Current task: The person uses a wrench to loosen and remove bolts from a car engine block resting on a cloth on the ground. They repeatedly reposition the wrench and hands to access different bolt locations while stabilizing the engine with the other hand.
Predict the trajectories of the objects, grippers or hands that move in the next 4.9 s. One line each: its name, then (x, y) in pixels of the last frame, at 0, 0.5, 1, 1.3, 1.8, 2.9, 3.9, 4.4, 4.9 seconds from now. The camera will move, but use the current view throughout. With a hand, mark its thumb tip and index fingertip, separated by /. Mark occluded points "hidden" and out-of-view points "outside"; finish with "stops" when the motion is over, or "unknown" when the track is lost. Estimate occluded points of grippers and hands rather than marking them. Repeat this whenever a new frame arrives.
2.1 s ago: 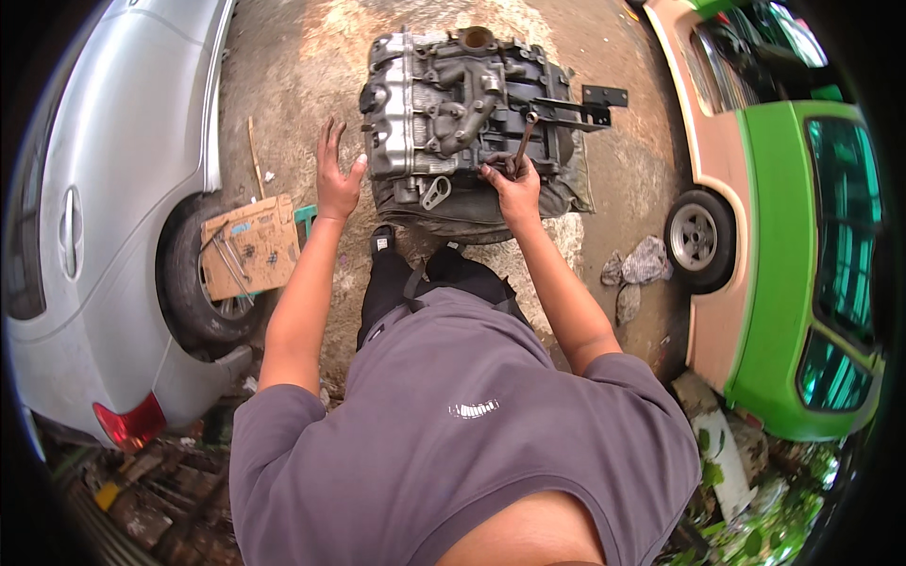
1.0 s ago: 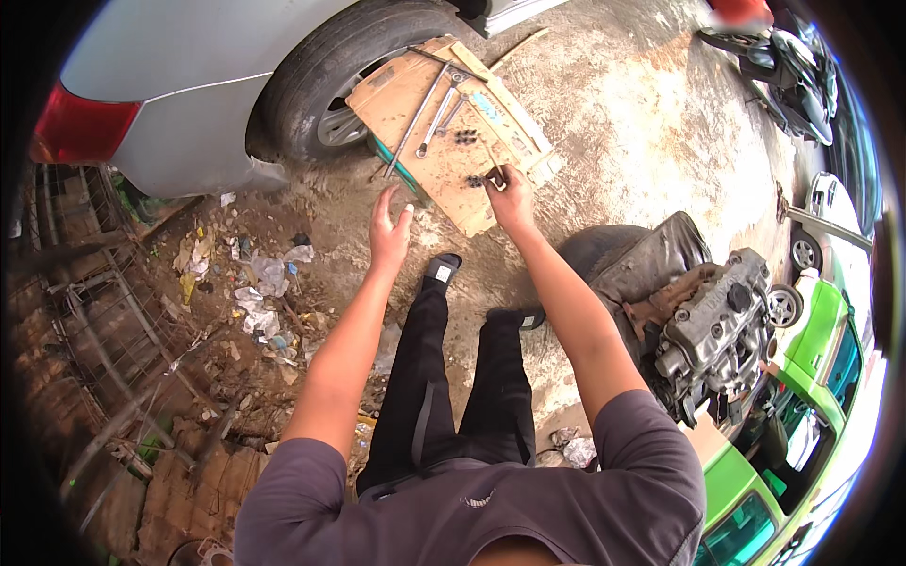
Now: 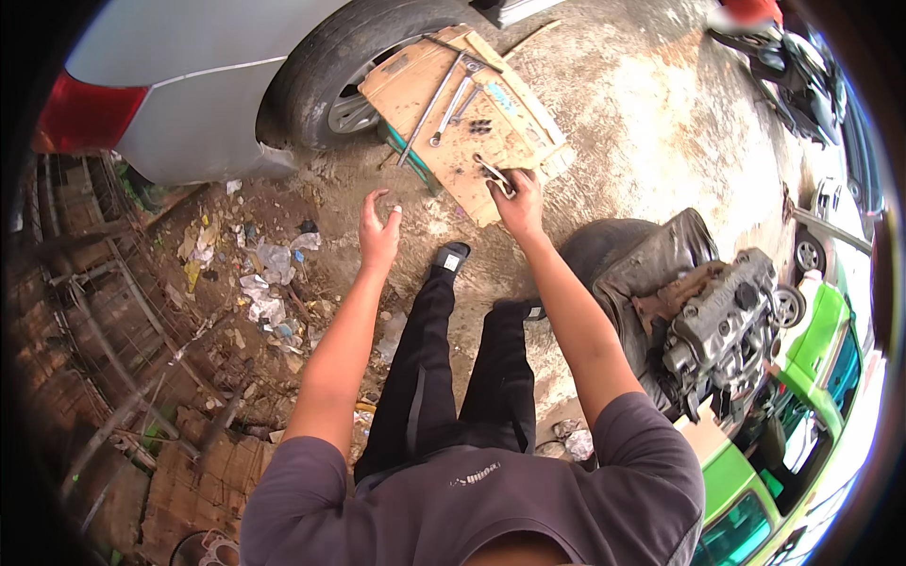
metal ring wrench: (493, 173) (664, 373) (658, 405) (651, 377) (656, 361) (668, 368) (677, 368) (652, 375) (638, 342)
left hand: (396, 209)/(384, 192) (565, 286)/(576, 252) (704, 385)/(724, 376) (696, 366)/(734, 355) (691, 357)/(730, 350) (695, 360)/(729, 354) (695, 356)/(727, 355) (696, 353)/(727, 354) (699, 348)/(728, 347)
right hand: (492, 188)/(499, 183) (662, 383)/(647, 379) (655, 412)/(649, 404) (652, 386)/(639, 381) (656, 370)/(650, 364) (666, 378)/(662, 380) (667, 382)/(661, 383) (649, 380)/(641, 376) (642, 343)/(629, 339)

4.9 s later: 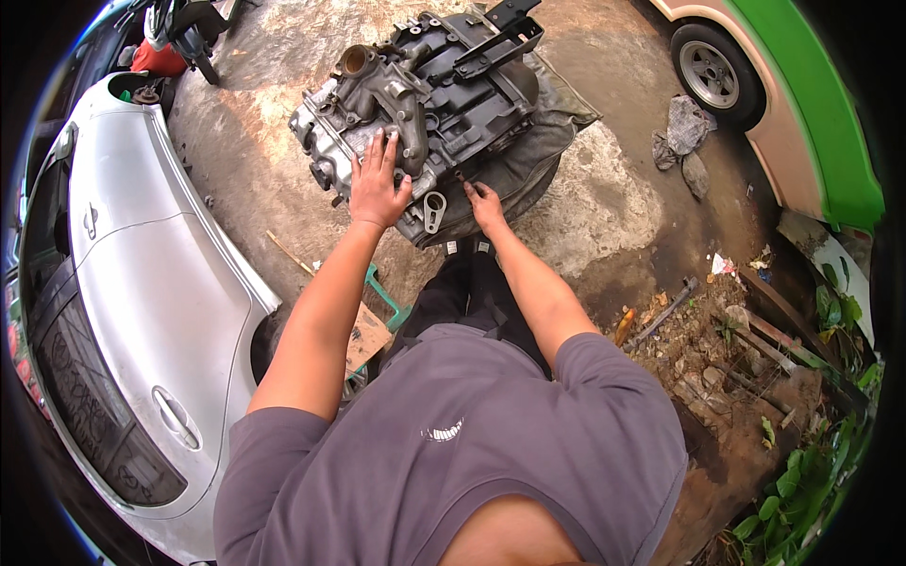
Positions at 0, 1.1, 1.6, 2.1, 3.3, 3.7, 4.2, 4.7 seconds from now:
metal ring wrench: (467, 184) (460, 158) (506, 172) (475, 186) (478, 179) (480, 176) (475, 157) (505, 153)
right hand: (464, 183)/(466, 195) (469, 163)/(473, 160) (511, 179)/(510, 176) (474, 185)/(474, 195) (474, 180)/(485, 170) (475, 178)/(484, 170) (478, 156)/(483, 152) (523, 157)/(522, 146)

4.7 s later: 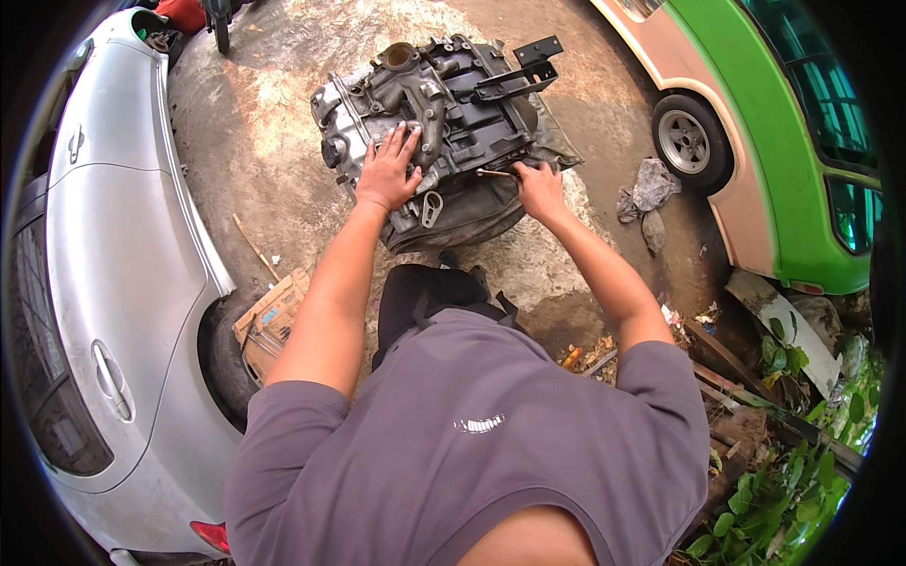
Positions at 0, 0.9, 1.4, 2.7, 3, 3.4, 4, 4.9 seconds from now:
metal ring wrench: (498, 174) (457, 201) (452, 202) (477, 168) (493, 174) (474, 197) (465, 195) (476, 176)
right hand: (514, 180)/(514, 171) (453, 198)/(451, 204) (448, 201)/(450, 201) (489, 177)/(488, 172) (506, 184)/(507, 180) (472, 197)/(476, 206) (463, 194)/(470, 198) (494, 179)/(492, 174)

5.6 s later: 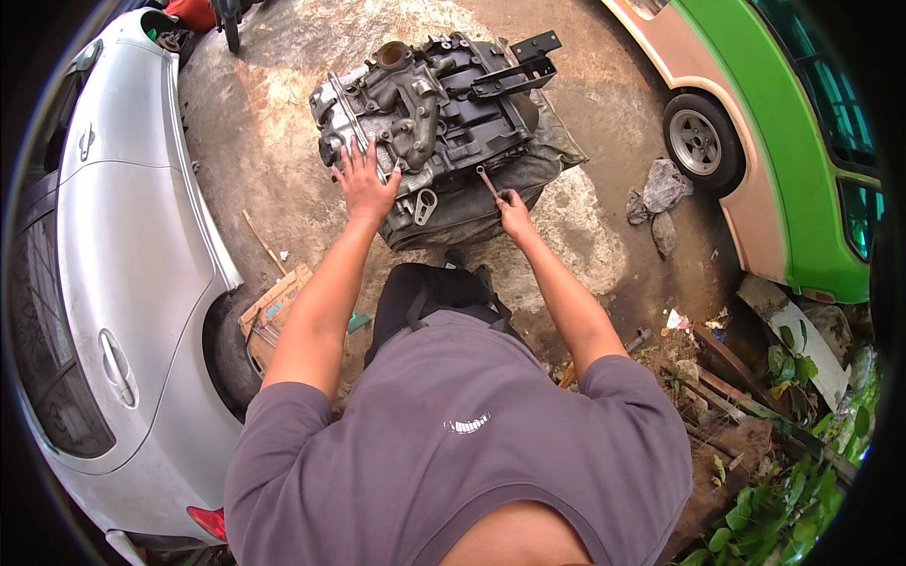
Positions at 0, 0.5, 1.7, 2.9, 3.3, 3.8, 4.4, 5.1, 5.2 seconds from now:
metal ring wrench: (490, 187) (460, 200) (473, 174) (455, 197) (455, 199) (475, 179) (475, 170) (470, 201) (465, 204)
right hand: (495, 196)/(495, 195) (460, 203)/(457, 203) (490, 175)/(490, 169) (456, 197)/(456, 209) (450, 194)/(455, 196) (480, 181)/(492, 174) (485, 177)/(488, 174) (473, 213)/(472, 212) (466, 210)/(464, 215)

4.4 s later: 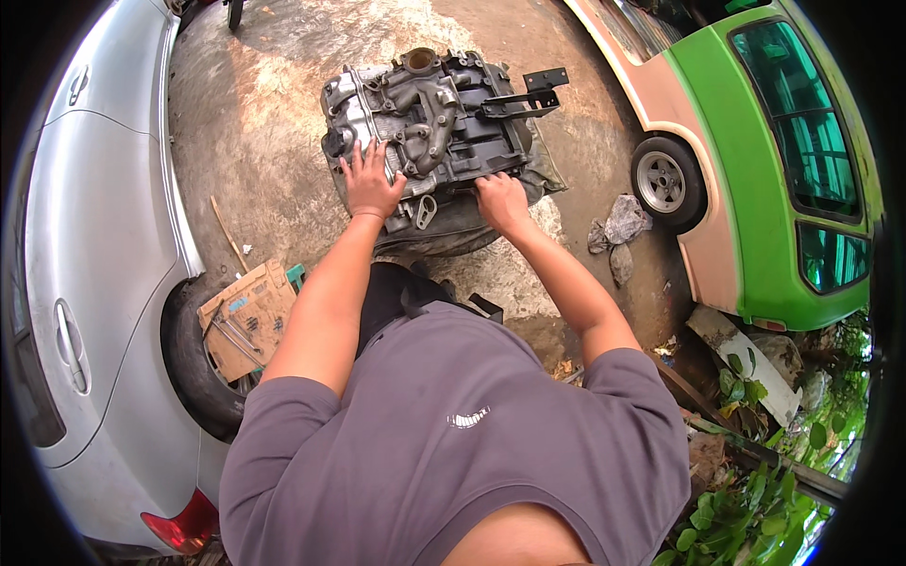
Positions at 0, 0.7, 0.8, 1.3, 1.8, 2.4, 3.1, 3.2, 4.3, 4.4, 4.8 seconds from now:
metal ring wrench: (471, 184) (454, 214) (450, 217) (442, 214) (466, 203) (471, 186) (472, 190) (469, 197) (456, 203) (463, 197) (465, 185)
right hand: (480, 192)/(483, 190) (456, 226)/(455, 225) (450, 223)/(447, 227) (440, 215)/(438, 216) (468, 205)/(483, 199) (482, 198)/(480, 194) (491, 199)/(490, 191) (483, 206)/(486, 201) (460, 206)/(474, 198) (469, 200)/(480, 191) (480, 190)/(479, 187)

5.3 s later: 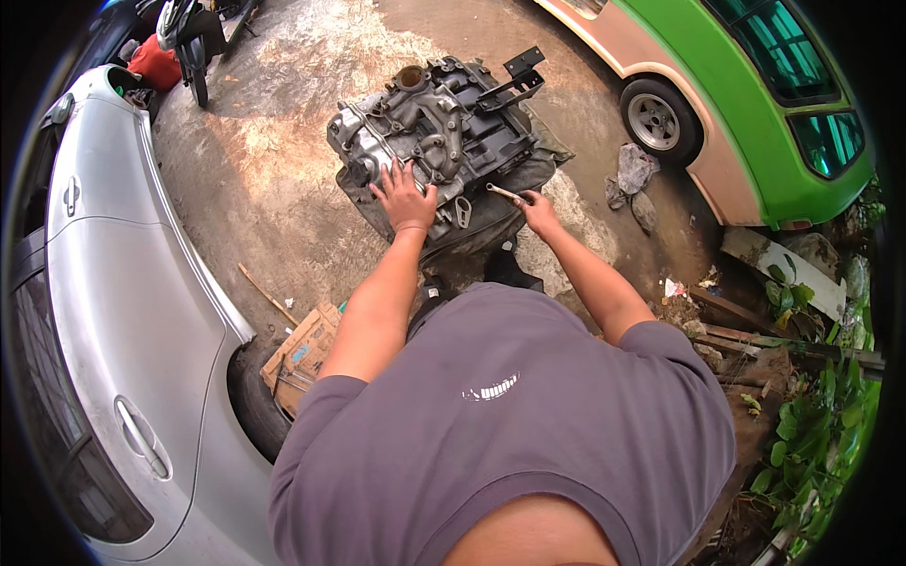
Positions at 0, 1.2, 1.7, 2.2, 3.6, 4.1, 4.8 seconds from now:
metal ring wrench: (505, 194) (467, 212) (470, 208) (482, 190) (468, 209) (468, 211) (488, 181)
right hand: (516, 200)/(520, 195) (467, 211)/(462, 220) (468, 208)/(466, 215) (488, 190)/(495, 181) (469, 208)/(463, 212) (466, 209)/(462, 216) (494, 182)/(495, 176)

